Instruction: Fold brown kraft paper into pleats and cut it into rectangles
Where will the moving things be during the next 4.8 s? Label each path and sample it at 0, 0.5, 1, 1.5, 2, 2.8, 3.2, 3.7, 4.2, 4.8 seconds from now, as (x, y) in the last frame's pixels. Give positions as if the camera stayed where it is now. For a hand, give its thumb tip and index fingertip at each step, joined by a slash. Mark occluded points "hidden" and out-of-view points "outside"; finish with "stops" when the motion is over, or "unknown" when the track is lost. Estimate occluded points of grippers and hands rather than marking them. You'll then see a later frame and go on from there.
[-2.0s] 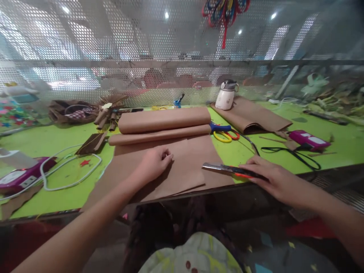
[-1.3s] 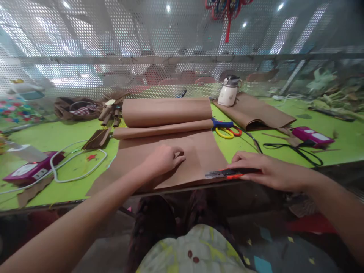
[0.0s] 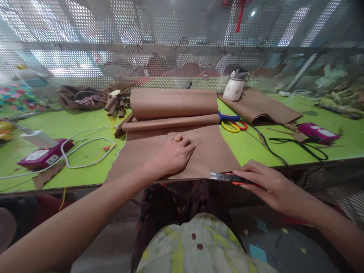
orange and black utility knife: (232, 178) (230, 180) (219, 185) (207, 188) (196, 191) (186, 195) (177, 216) (242, 136) (249, 143) (249, 143)
left hand: (194, 151)/(196, 148) (193, 152)/(195, 148) (193, 152)/(195, 148) (193, 153)/(194, 150) (193, 153)/(193, 151) (192, 153)/(193, 152) (193, 153)/(195, 151) (180, 146)/(184, 142) (170, 140)/(173, 138) (170, 141)/(169, 130)
right hand: (245, 185)/(230, 175) (234, 184)/(221, 175) (226, 187)/(216, 181) (216, 189)/(208, 184) (205, 191)/(199, 188) (198, 194)/(189, 190) (199, 212)/(189, 207) (243, 138)/(244, 132) (205, 153)/(189, 149) (198, 139)/(195, 132)

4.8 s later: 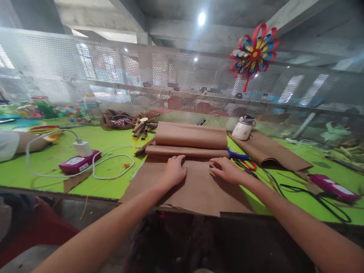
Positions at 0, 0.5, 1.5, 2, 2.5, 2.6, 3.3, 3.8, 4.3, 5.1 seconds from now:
small folded kraft paper stack: (197, 187) (198, 188) (197, 184) (276, 164) (286, 185) (264, 198) (239, 216) (251, 249) (243, 219) (237, 221)
large curled kraft paper sheet: (188, 156) (188, 156) (188, 156) (186, 169) (203, 158) (205, 154) (203, 150) (203, 157) (191, 165) (195, 159)
light blue paper sheets: hidden hidden hidden hidden (216, 179) (216, 179) (216, 179) (216, 179) (216, 179) (220, 168)
left hand: (185, 168)/(185, 157) (185, 168)/(184, 153) (195, 163)/(196, 156) (205, 234)/(214, 200) (196, 164)/(197, 169) (193, 155)/(194, 159) (190, 149)/(193, 148) (193, 168)/(196, 166) (194, 190)/(199, 189) (196, 173)/(193, 175)
right hand: (211, 171)/(209, 164) (206, 168)/(204, 159) (212, 174)/(201, 170) (280, 180)/(284, 191) (294, 201)/(278, 185) (288, 211)/(264, 191) (267, 221)/(249, 207) (297, 246)/(261, 224) (282, 225)/(253, 211) (270, 221)/(251, 211)

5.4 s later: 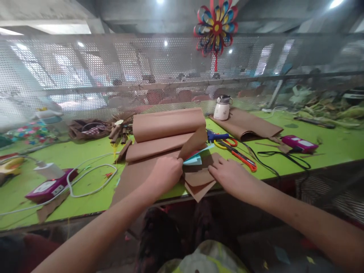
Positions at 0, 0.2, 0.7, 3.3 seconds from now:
small folded kraft paper stack: (201, 177) (202, 179) (208, 184) (211, 192)
large curled kraft paper sheet: (162, 155) (163, 158) (164, 161) (170, 162)
light blue paper sheets: (195, 158) (196, 162) (199, 168) (199, 165)
left hand: (178, 167)/(176, 170) (179, 172)/(179, 174) (176, 181)/(180, 182) (124, 178)/(122, 180)
right hand: (219, 175)/(214, 175) (219, 175)/(212, 174) (231, 177)/(221, 172) (217, 161)/(226, 170)

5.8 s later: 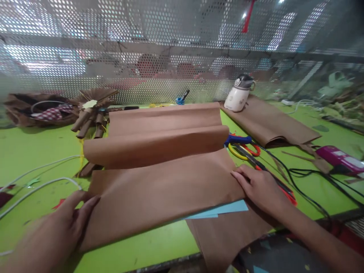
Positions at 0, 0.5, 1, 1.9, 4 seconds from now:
large curled kraft paper sheet: (162, 180) (167, 178) (174, 188) (176, 195) (168, 190)

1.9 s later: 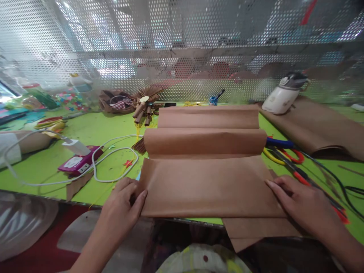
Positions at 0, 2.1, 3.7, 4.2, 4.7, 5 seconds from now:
large curled kraft paper sheet: (205, 173) (197, 171) (195, 168) (195, 158) (198, 159) (199, 164)
right hand: (270, 184)/(274, 188) (276, 183)/(280, 190) (273, 180)/(274, 184) (275, 180)/(266, 174) (278, 182)/(272, 180) (251, 225)/(237, 200)

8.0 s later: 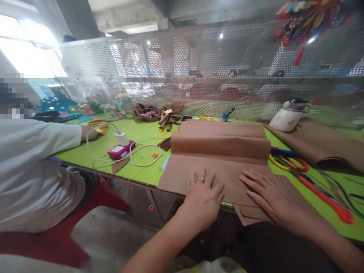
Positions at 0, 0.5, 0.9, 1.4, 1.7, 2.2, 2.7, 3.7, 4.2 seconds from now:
orange and black utility knife: (318, 191) (318, 191) (317, 186) (301, 171) (303, 172) (323, 190) (338, 210) (351, 222) (339, 212)
large curled kraft paper sheet: (216, 165) (210, 157) (208, 154) stops
left hand: (224, 193)/(224, 187) (232, 176)/(225, 174) (232, 166)/(229, 159) (233, 166)/(231, 158) (232, 165)/(233, 157) (233, 166)/(234, 162) (251, 181)/(234, 171) (253, 180)/(242, 169) (253, 180)/(241, 169)
right hand: (249, 194)/(240, 178) (254, 188)/(245, 177) (307, 176)/(311, 180) (306, 177)/(299, 173) (310, 178)/(298, 171) (326, 197)/(310, 188) (345, 219)/(321, 204) outside/(336, 215) (350, 223)/(323, 207)

